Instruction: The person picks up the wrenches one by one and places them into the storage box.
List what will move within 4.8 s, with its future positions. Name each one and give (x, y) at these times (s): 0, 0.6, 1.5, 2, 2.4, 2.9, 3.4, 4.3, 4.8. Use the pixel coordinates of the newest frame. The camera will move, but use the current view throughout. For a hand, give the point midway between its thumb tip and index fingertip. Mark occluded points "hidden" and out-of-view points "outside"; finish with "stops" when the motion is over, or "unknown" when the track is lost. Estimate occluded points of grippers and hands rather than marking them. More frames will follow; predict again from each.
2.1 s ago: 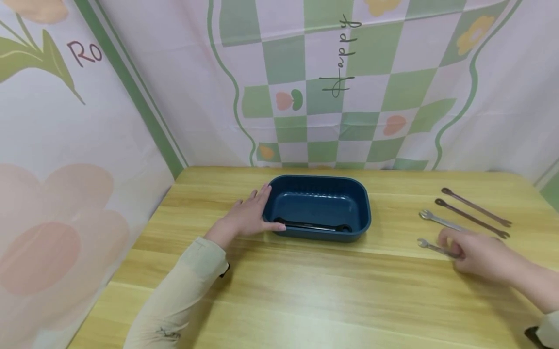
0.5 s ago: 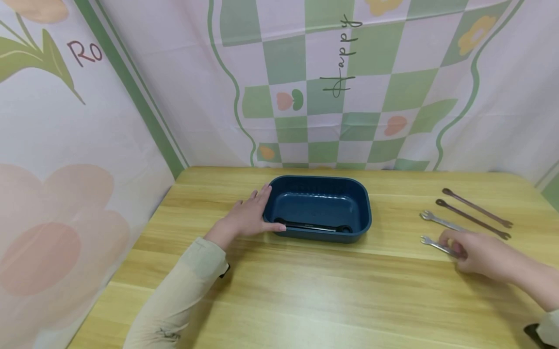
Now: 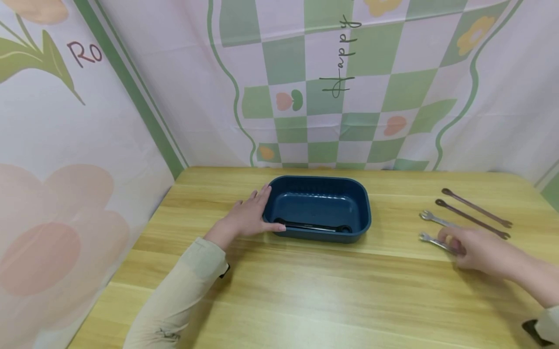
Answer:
small silver combination wrench: (447, 247) (446, 243) (445, 235) (436, 220) (423, 214) (407, 211) (391, 206) (355, 201) (340, 208)
right hand: (458, 253) (458, 249) (456, 238) (447, 226) (435, 218) (419, 213) (402, 208) (367, 203) (351, 209)

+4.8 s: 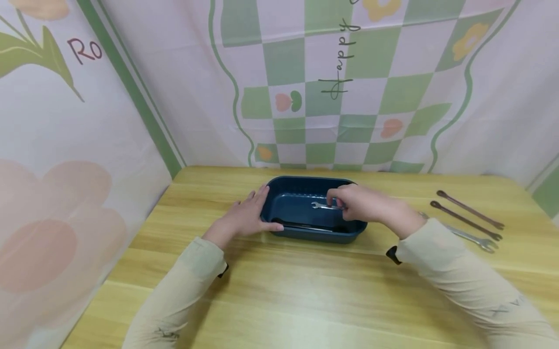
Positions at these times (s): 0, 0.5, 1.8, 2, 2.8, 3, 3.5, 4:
small silver combination wrench: (337, 208) (326, 207) (310, 218) stops
right hand: (348, 209) (336, 209) (319, 219) (319, 220) (319, 219) (318, 220) (313, 220) (313, 220)

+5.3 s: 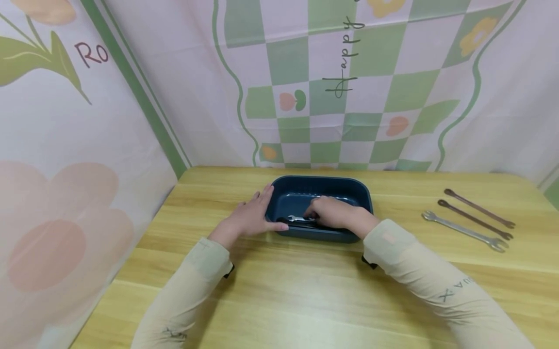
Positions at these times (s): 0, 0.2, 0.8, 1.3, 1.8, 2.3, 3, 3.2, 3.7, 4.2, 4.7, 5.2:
right hand: (320, 220) (320, 219) (319, 210) (323, 207) (336, 203) (350, 197) (371, 191) (379, 189) (396, 195) (416, 200) (434, 207) (449, 211)

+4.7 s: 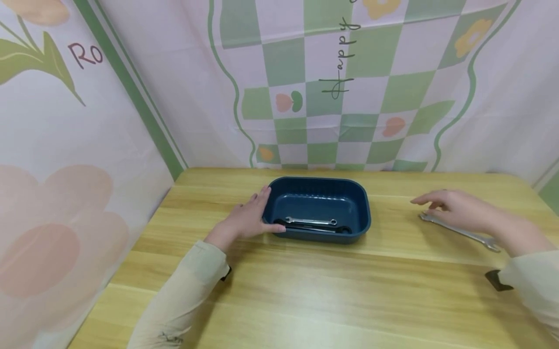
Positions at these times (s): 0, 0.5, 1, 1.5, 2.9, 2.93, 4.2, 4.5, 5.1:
right hand: (430, 207) (445, 211) (455, 218) (459, 223) (462, 228) (462, 228) (461, 230) (463, 234) (462, 235)

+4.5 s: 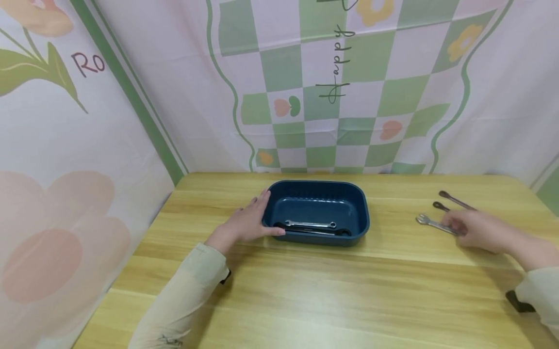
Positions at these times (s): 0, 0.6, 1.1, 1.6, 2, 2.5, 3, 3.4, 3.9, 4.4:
large silver open-end wrench: (457, 233) (457, 233) (458, 232) (459, 225) (458, 219) (447, 215) (432, 209) (419, 202) (404, 199) (387, 198)
right hand: (461, 235) (461, 236) (464, 236) (466, 229) (465, 226) (450, 220) (436, 213) (423, 206) (408, 202) (391, 202)

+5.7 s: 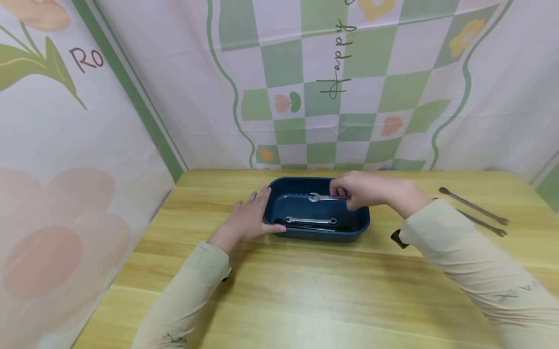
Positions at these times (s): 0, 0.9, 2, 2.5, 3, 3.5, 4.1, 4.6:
large silver open-end wrench: (347, 198) (325, 205) (316, 210) (315, 211) stops
right hand: (355, 200) (333, 206) (319, 213) (318, 213) (317, 214) (313, 214) stops

